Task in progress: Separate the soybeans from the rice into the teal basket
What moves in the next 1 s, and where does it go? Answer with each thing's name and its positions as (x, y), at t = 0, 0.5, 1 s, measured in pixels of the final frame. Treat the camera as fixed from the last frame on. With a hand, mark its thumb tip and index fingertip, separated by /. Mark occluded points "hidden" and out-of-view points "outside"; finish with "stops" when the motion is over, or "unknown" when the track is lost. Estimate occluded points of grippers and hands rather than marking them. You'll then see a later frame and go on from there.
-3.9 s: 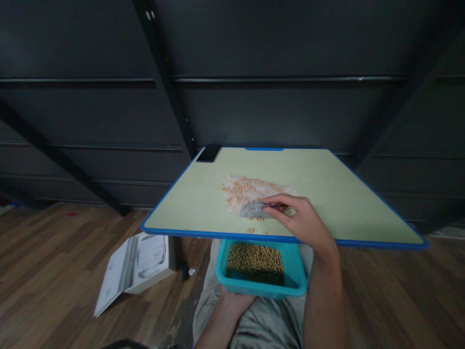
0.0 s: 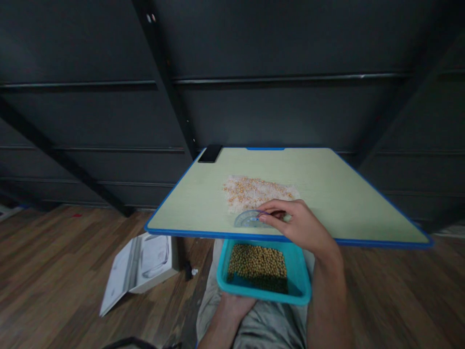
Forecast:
clear plastic protractor: (249, 219) (270, 203) (269, 203)
right hand: (262, 219)/(255, 214) (283, 203)/(279, 199) (282, 204)/(277, 200)

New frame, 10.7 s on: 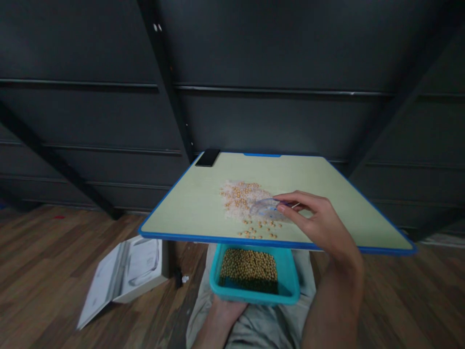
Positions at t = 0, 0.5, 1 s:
clear plastic protractor: (266, 208) (255, 223) (249, 224)
right hand: (280, 207)/(272, 202) (268, 221)/(259, 217) (262, 222)/(252, 219)

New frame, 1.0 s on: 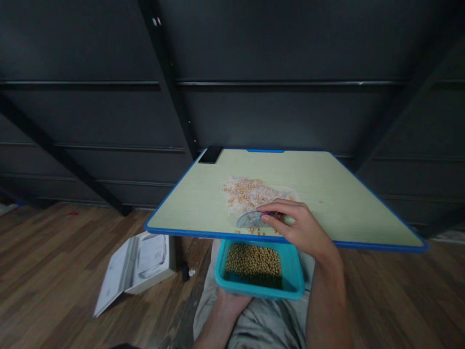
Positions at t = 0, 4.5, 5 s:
left hand: (236, 247)/(256, 239) (235, 252)/(245, 240) unknown

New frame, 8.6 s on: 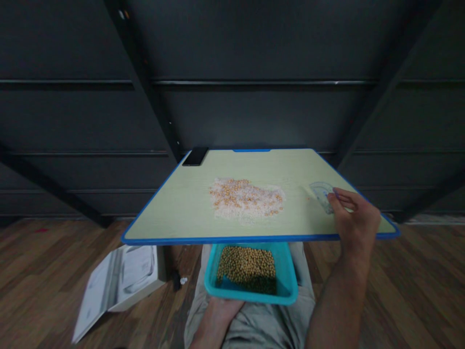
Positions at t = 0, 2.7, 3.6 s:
clear plastic protractor: (323, 195) (265, 195) (264, 203)
right hand: (330, 194)/(332, 189) (270, 194)/(272, 191) (276, 203)/(273, 197)

